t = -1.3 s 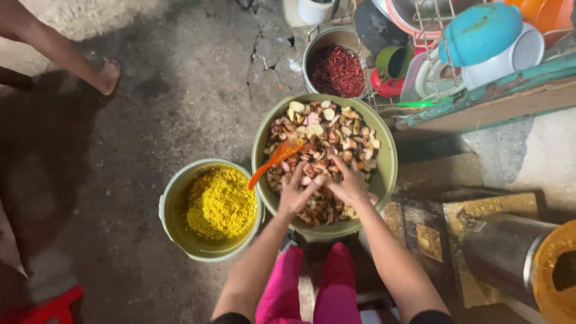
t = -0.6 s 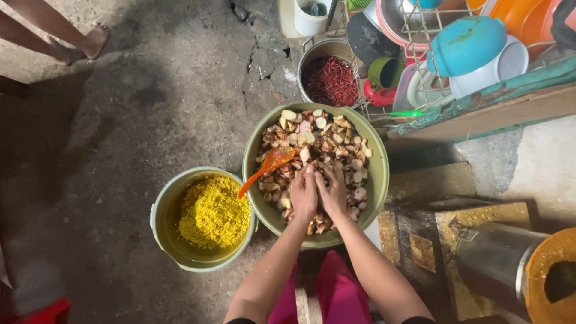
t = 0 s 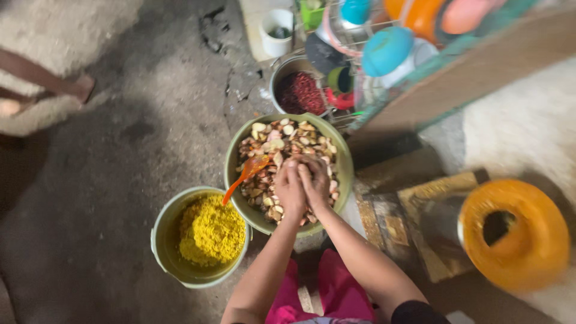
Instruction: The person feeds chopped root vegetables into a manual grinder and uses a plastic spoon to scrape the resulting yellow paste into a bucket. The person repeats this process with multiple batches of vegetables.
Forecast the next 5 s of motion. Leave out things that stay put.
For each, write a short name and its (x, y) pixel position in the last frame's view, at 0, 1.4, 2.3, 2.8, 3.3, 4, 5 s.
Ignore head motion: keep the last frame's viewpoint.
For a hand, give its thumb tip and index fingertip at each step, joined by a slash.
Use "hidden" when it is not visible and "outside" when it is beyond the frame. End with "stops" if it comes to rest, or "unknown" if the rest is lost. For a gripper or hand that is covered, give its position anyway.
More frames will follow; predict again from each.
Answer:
handful of chopped root vegetables: (301, 168) (509, 224) (497, 227) (487, 225) (487, 223) (484, 223) (489, 219)
left hand: (291, 164)/(295, 161) (518, 233)/(508, 210) (484, 251)/(483, 214) (458, 266)/(477, 219) (455, 246)/(477, 218) (444, 239)/(471, 216) (451, 219)/(466, 202)
right hand: (300, 166)/(300, 159) (526, 230)/(520, 217) (503, 242)/(512, 228) (493, 233)/(506, 225) (481, 235)/(502, 225) (452, 242)/(486, 225) (468, 237)/(486, 224)

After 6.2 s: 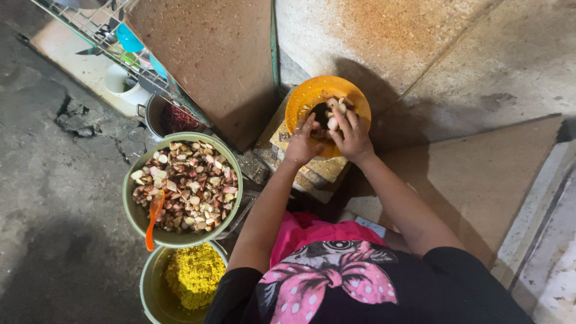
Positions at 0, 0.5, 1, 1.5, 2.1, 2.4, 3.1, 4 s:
right hand: (332, 133)/(334, 111) (331, 136)/(333, 114) (331, 138)/(330, 117) (330, 137)/(338, 108) (330, 138)/(332, 111) (330, 139)/(335, 105) (329, 136)/(334, 107) (334, 147)/(338, 116)

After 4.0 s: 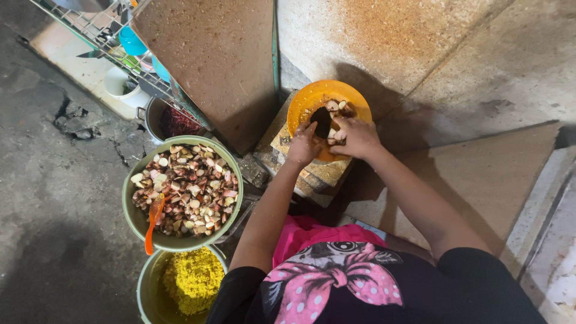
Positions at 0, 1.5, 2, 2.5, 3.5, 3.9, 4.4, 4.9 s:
handful of chopped root vegetables: hidden hidden hidden hidden hidden (229, 212) (228, 212) (219, 204)
left hand: (321, 146)/(315, 120) (243, 224)/(232, 218) (213, 311)/(211, 315) outside (240, 231)/(199, 217) (242, 227)/(202, 216) (239, 227)/(208, 209) (209, 200)/(202, 209)

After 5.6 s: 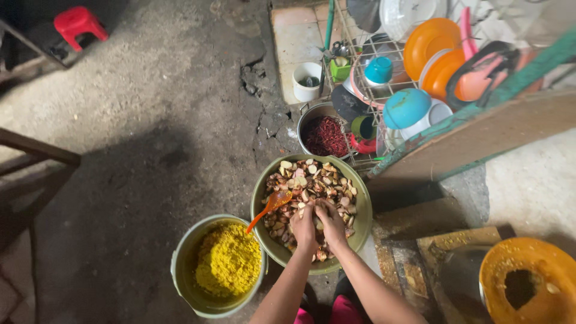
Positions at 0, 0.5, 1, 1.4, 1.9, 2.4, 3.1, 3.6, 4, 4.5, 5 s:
handful of chopped root vegetables: (315, 216) (321, 200) (333, 195) (413, 202) (523, 289) (511, 285) (515, 298) (519, 298) (515, 294) (516, 289) (517, 289)
left hand: (309, 205)/(315, 208) (311, 190)/(317, 189) (326, 183)/(327, 179) (413, 190)/(412, 185) (517, 267)/(519, 266) (516, 281)/(518, 274) outside/(518, 273) outside/(520, 275) outside/(517, 268) (503, 323)/(517, 262) (492, 314)/(512, 268)
right hand: (318, 208)/(320, 201) (321, 196)/(327, 183) (336, 188)/(338, 174) (421, 197)/(425, 182) (529, 278)/(538, 265) (512, 291)/(529, 275) (523, 302)/(540, 288) (521, 304)/(540, 293) (509, 295)/(528, 285) stops

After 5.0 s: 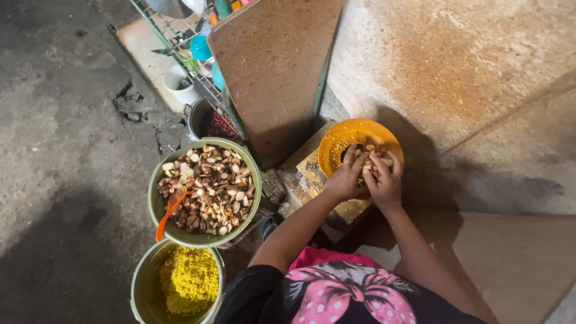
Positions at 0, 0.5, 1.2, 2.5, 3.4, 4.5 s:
left hand: (369, 193)/(366, 152) (363, 193)/(356, 151) (349, 180)/(334, 144) (354, 189)/(342, 148) (348, 186)/(339, 169) (348, 186)/(338, 163)
right hand: (366, 172)/(373, 157) (359, 177)/(373, 159) (366, 181)/(374, 161) (364, 183)/(378, 153) stops

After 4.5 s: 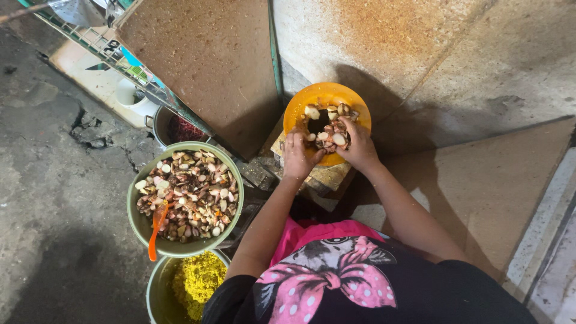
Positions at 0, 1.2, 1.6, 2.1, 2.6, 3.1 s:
right hand: (337, 148)/(342, 117) (326, 141)/(340, 115) (329, 148)/(338, 118) stops

